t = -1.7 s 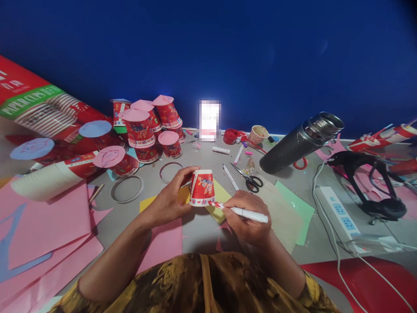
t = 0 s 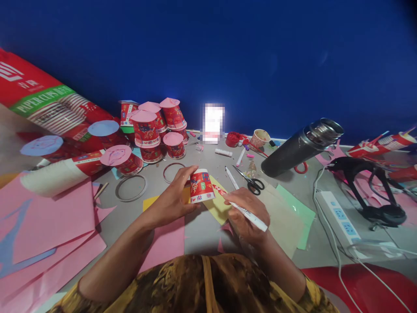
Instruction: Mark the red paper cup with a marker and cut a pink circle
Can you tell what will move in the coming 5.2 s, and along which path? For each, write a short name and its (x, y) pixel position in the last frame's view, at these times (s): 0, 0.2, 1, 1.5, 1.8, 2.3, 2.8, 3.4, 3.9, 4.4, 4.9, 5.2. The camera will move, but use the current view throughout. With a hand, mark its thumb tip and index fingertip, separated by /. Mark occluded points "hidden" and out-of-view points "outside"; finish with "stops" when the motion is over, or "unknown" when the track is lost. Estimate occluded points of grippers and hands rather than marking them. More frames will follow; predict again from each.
white marker with red tip: (242, 210) (237, 212) (231, 212) (233, 212) (234, 212) (234, 212) (244, 207) (242, 209) (243, 209) (243, 208) (242, 208) (249, 202)
right hand: (230, 208)/(221, 198) (224, 207)/(219, 207) (219, 207)/(216, 211) (220, 207)/(217, 210) (221, 206)/(218, 210) (222, 205)/(219, 210) (233, 201)/(229, 207) (231, 202)/(229, 209) (231, 202)/(229, 209) (231, 201)/(229, 208) (231, 202)/(229, 209) (238, 198)/(232, 196)

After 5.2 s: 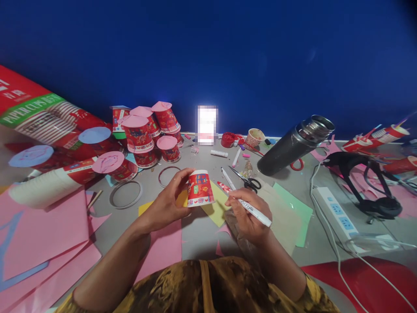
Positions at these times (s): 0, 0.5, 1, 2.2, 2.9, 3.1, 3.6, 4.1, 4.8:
white marker with red tip: (244, 203) (232, 202) (224, 208) (227, 215) (227, 215) (233, 211) (238, 209) (238, 210) (237, 212)
left hand: (198, 207)/(195, 172) (202, 208)/(191, 171) (206, 213)/(198, 172) (199, 206)/(198, 177) stops
right hand: (233, 200)/(227, 198) (221, 201)/(220, 197) (218, 203)/(213, 201) (214, 210)/(212, 215) (215, 209)/(212, 216) (220, 205)/(217, 212) (227, 204)/(224, 208) (227, 206)/(224, 210) (227, 208)/(222, 212)

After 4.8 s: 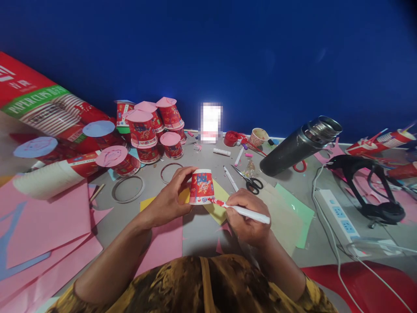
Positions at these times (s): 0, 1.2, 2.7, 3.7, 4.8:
white marker with red tip: (240, 210) (242, 210) (242, 209) (242, 210) (241, 198)
right hand: (230, 206)/(225, 210) (231, 205)/(228, 210) (231, 204)/(228, 209) (230, 206)/(227, 211) (229, 201)/(230, 192)

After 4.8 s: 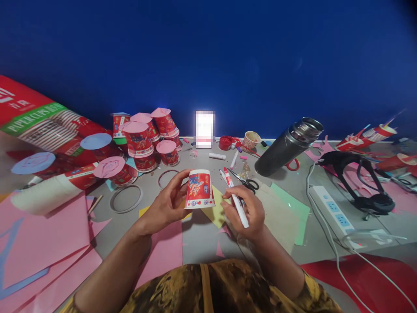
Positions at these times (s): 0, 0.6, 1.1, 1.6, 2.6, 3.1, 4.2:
red paper cup: (199, 190) (201, 188) (201, 192) (191, 186) hidden (195, 188) (195, 189)
white marker with red tip: (235, 199) (230, 205) (224, 205) (234, 194) (228, 209) stops
left hand: (196, 210)/(193, 173) (197, 208)/(195, 172) (198, 210)/(193, 171) (189, 200)/(186, 169) unknown
right hand: (225, 202)/(225, 194) (218, 206)/(218, 204) (216, 203)/(213, 202) (225, 196)/(221, 190) (221, 209)/(216, 206) (220, 208)/(216, 206) (224, 206)/(219, 205)

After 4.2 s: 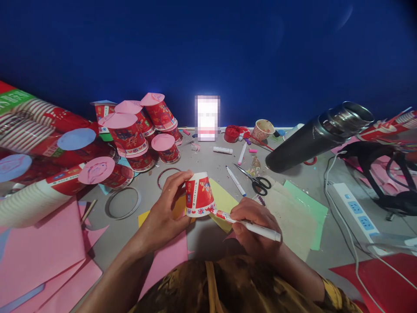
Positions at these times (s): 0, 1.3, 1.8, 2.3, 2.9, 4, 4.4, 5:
red paper cup: (199, 194) (201, 196) (201, 196) (203, 193) (200, 189) (194, 172) (206, 179) (208, 187)
white marker with red tip: (244, 223) (245, 225) (247, 224) (243, 212) (240, 202) (237, 205) (240, 178) (245, 169)
left hand: (192, 211)/(192, 175) (195, 212)/(195, 176) (195, 213)/(194, 177) (199, 211)/(192, 175) (199, 212)/(192, 169) (177, 170)/(194, 187) (202, 187)/(196, 168) (199, 191)/(201, 175)

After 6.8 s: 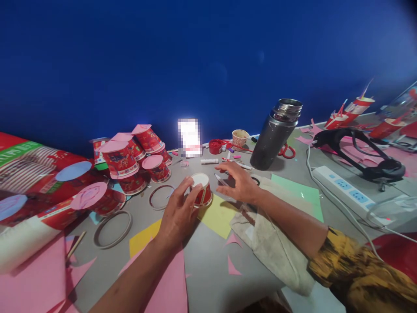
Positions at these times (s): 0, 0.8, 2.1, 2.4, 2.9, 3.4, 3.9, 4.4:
red paper cup: (201, 190) (213, 198) (213, 193) (206, 198) (201, 196) (191, 190) stops
left hand: (195, 202)/(202, 187) (207, 214)/(197, 182) (206, 216)/(198, 183) (209, 214)/(204, 182) (197, 199)/(199, 182) (176, 186)/(182, 178) (196, 202)/(184, 177) (196, 203)/(181, 175)
right hand: (214, 188)/(212, 170) (215, 184)/(209, 183) (208, 194)/(212, 180) (206, 191)/(209, 182) (209, 190)/(207, 187) (212, 197)/(206, 191) (209, 195)/(206, 193) (212, 190)/(208, 190)

